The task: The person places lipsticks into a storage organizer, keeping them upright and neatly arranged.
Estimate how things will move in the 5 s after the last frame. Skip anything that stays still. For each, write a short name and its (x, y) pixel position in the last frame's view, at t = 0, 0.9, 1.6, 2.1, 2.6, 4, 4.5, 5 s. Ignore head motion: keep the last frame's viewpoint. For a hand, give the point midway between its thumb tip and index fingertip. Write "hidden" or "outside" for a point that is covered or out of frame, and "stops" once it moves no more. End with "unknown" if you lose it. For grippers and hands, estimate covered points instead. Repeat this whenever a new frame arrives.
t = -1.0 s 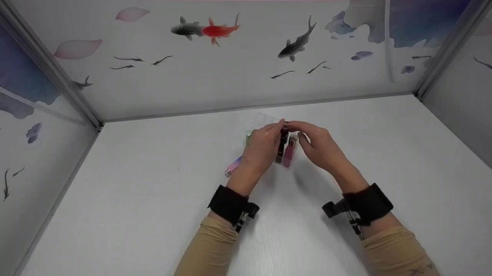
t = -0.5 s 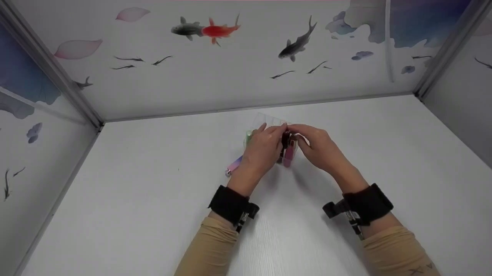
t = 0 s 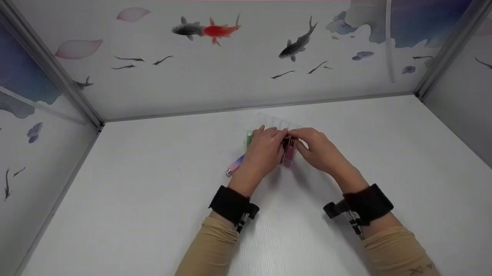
pink and blue gradient lipstick: (235, 165) (235, 165) (237, 164) (239, 163) (240, 162) (259, 127) (271, 121) (279, 122)
left hand: (288, 137) (288, 139) (260, 134) (239, 163) (237, 167) (263, 118) (276, 114) (279, 118)
right hand: (294, 138) (293, 140) (285, 136) (252, 158) (249, 162) (264, 123) (277, 115) (284, 115)

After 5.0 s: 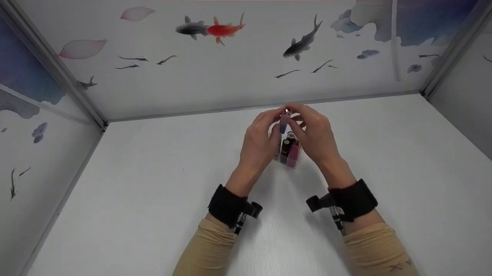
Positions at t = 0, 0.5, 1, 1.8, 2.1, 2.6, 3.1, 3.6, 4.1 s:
pink and blue gradient lipstick: (284, 122) (286, 123) (284, 129) (281, 132) (280, 135) stops
left hand: (284, 118) (285, 122) (283, 126) (283, 130) (282, 133) (281, 136) (281, 138) (281, 137) (281, 134)
right hand: (289, 115) (290, 115) (287, 122) (284, 127) (285, 131) (285, 133) (284, 134) (284, 134) (299, 131)

